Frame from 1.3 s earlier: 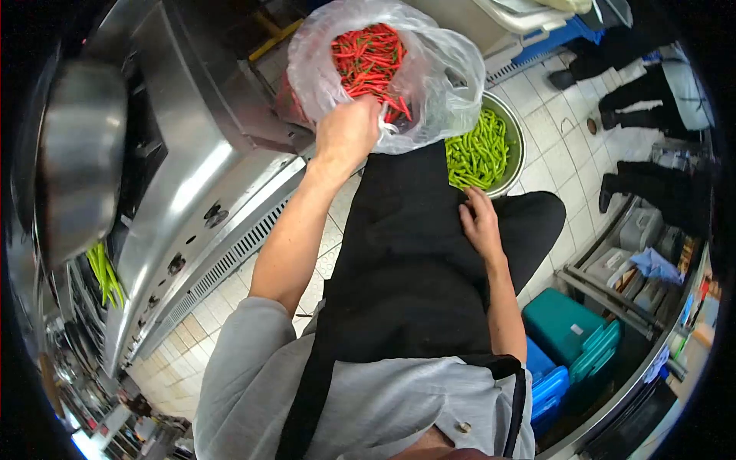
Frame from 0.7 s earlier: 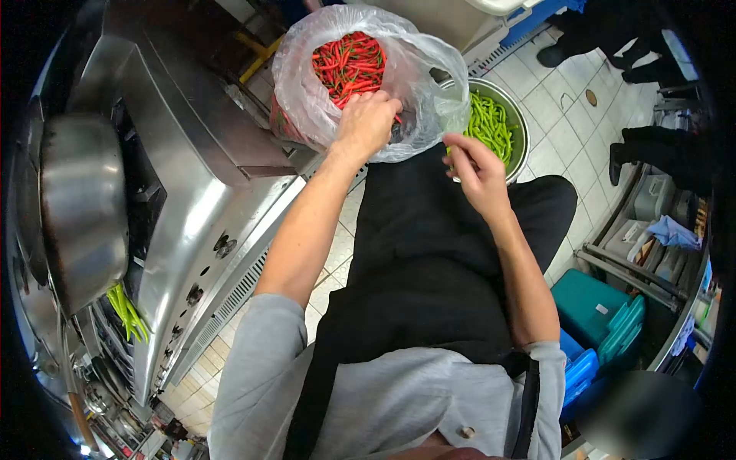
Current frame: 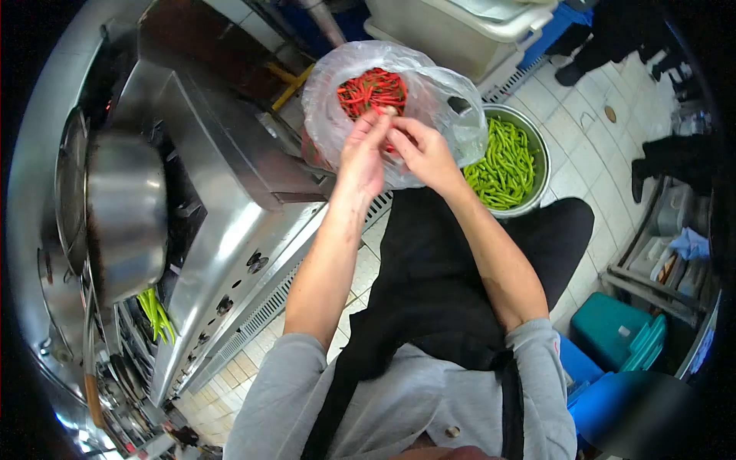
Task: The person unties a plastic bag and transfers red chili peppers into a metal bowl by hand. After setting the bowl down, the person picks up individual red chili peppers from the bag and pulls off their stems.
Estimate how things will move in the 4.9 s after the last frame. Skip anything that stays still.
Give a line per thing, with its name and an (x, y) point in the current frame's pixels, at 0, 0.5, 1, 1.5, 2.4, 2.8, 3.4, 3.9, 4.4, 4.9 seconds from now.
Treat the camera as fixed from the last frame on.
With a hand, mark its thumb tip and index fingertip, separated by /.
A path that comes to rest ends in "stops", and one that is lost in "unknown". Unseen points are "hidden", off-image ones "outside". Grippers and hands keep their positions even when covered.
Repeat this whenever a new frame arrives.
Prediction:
small red chili pepper: (383, 112) (393, 130) (401, 146) hidden hidden hidden hidden (427, 146) hidden hidden
orange-red chili pepper: hidden hidden hidden (376, 114) (398, 129) (394, 136) (424, 119) (422, 125) (420, 131) (408, 145)
left hand: (382, 116)/(382, 112) (384, 123)/(376, 118) (353, 107)/(356, 104) (382, 116)/(373, 112) (391, 120)/(390, 130) (388, 121)/(393, 130) (419, 124)/(409, 107) (390, 122)/(384, 114) (395, 135)/(401, 126) (389, 139)/(390, 130)
right hand: (393, 133)/(388, 122) (391, 143)/(387, 134) (405, 140)/(401, 131) (395, 123)/(396, 106) (400, 137)/(400, 125) (401, 134)/(396, 127) (431, 118)/(416, 115) (434, 119)/(422, 119) (407, 131)/(406, 126) (397, 150)/(395, 139)

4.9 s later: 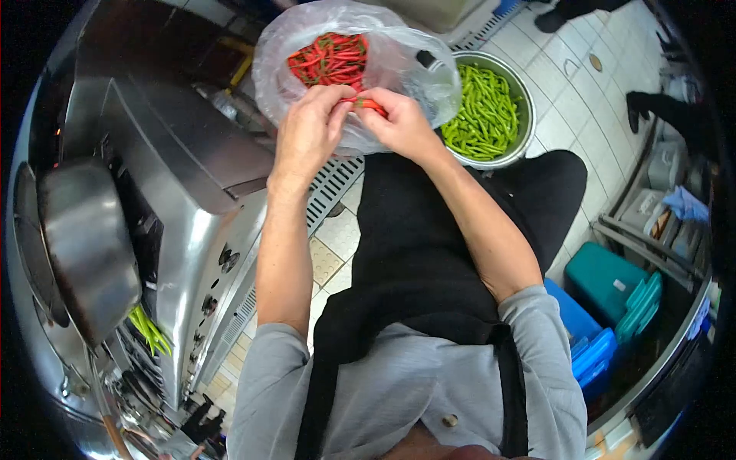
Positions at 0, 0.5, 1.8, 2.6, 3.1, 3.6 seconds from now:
small red chili pepper: hidden hidden hidden hidden (371, 97) (470, 105)
orange-red chili pepper: (373, 106) (367, 110) (368, 107) (334, 63) (365, 58) (490, 70)
curved red chili pepper: (348, 100) (344, 110) (343, 116) (320, 144) (340, 74) (459, 75)
left hand: (348, 103)/(349, 92) (338, 112)/(338, 105) (335, 115)/(351, 129) (319, 148)/(317, 138) (328, 85)/(321, 81) (326, 193)/(292, 174)
right hand: (361, 113)/(357, 101) (355, 117)/(351, 108) (358, 117)/(347, 112) (330, 71)/(323, 60) (347, 62)/(330, 70) (479, 69)/(456, 61)

